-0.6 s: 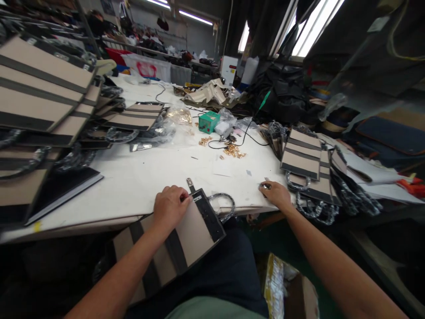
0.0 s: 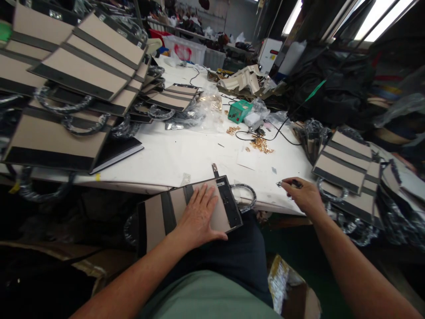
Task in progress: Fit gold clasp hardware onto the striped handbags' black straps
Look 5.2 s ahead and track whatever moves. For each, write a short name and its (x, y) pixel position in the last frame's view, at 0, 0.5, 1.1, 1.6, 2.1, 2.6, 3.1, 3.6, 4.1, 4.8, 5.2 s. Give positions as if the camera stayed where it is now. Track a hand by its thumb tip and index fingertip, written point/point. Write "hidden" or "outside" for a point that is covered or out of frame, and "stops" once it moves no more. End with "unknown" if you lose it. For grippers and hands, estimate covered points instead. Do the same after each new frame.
small pointed hand tool: (295, 183) (232, 191) (230, 193) (232, 192) (233, 191) (236, 192) (236, 198) (235, 202) (236, 202) (237, 194) (237, 194)
small silver backing plate: (279, 184) (224, 201) stops
left hand: (226, 240)/(218, 198) (221, 239)/(219, 199) (222, 237)/(224, 204) (223, 237)/(227, 206) stops
right hand: (281, 184)/(281, 184) (226, 200)/(224, 198) (226, 199)/(225, 196) (230, 199)/(224, 198) (230, 199)/(225, 199) (231, 199)/(227, 197) (231, 205)/(229, 204) (230, 203)/(229, 205) (232, 203)/(231, 205) (230, 197)/(229, 200) (230, 198)/(229, 201)

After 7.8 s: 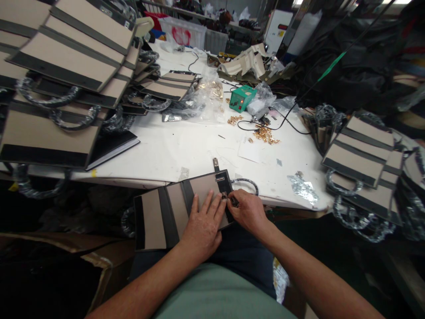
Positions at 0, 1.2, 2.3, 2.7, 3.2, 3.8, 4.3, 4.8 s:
small pointed hand tool: (234, 201) (240, 195) (238, 186) (237, 184) (249, 178) (238, 181) (237, 182) (240, 178)
right hand: (230, 200)/(229, 201) (231, 195)/(227, 193) (230, 188)/(230, 191) (231, 188)/(229, 189) (256, 149)/(253, 167) (243, 163)/(243, 179) (235, 170)/(234, 185) (257, 157)/(251, 172)

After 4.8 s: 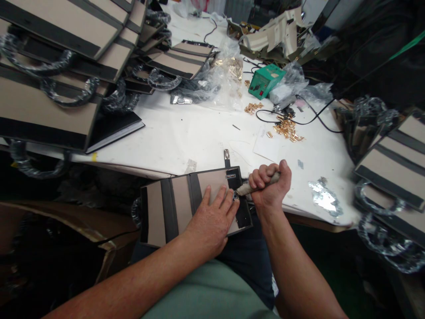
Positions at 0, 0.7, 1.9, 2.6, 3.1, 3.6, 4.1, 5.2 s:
striped beige and black handbag: (195, 206) (192, 209) (192, 211) (193, 223) (196, 244) (231, 260) (230, 215) (217, 206)
small pointed hand tool: (258, 183) (246, 193) hidden hidden hidden hidden hidden (258, 180)
left hand: (229, 236)/(239, 201) (225, 236)/(237, 204) (212, 239)/(235, 217) unknown
right hand: (284, 160)/(272, 176) (237, 178)/(239, 198) unknown

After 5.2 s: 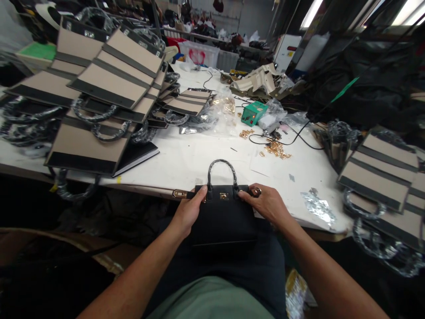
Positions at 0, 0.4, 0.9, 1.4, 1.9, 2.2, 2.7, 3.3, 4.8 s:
striped beige and black handbag: (224, 215) (220, 196) (218, 195) (219, 193) (222, 193) (224, 192) (224, 191) (224, 190) (249, 253)
small pointed hand tool: (256, 191) (254, 188) hidden hidden hidden hidden hidden hidden (310, 245)
left hand: (206, 186)/(209, 192) (210, 174)/(206, 181) (210, 174)/(208, 181) (218, 167)/(216, 172) (220, 168)/(218, 173) (220, 167)/(219, 174) (220, 168)/(219, 174) (220, 168)/(220, 174) (223, 198)/(220, 190)
right hand: (240, 193)/(248, 196) (251, 192)/(248, 181) (227, 175)/(222, 172) (232, 174)/(227, 171) (231, 175)/(225, 171) (233, 174)/(226, 172) (231, 174)/(224, 173) (229, 175)/(224, 174) (289, 246)/(294, 231)

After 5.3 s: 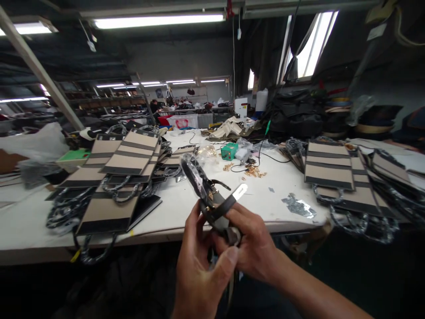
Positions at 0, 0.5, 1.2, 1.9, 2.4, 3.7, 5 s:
striped beige and black handbag: (220, 226) (262, 230) (251, 233) (256, 233) (255, 228) (250, 234) (230, 216)
small pointed hand tool: (261, 200) (267, 179) (239, 199) (251, 193) (234, 209) (224, 212) hidden
small silver backing plate: hidden (226, 220) (225, 226) (228, 225) (227, 225) (224, 229) hidden
left hand: (227, 241)/(204, 205) (190, 215)/(197, 186) (225, 230)/(228, 233) (228, 226)/(230, 230) (227, 226)/(229, 231) (225, 227)/(227, 231) (227, 222)/(226, 220)
right hand: (219, 236)/(211, 219) (257, 196)/(239, 179) (236, 208)/(230, 205) (238, 193)/(244, 201) (236, 198)/(238, 209) (219, 205)/(224, 215) unknown

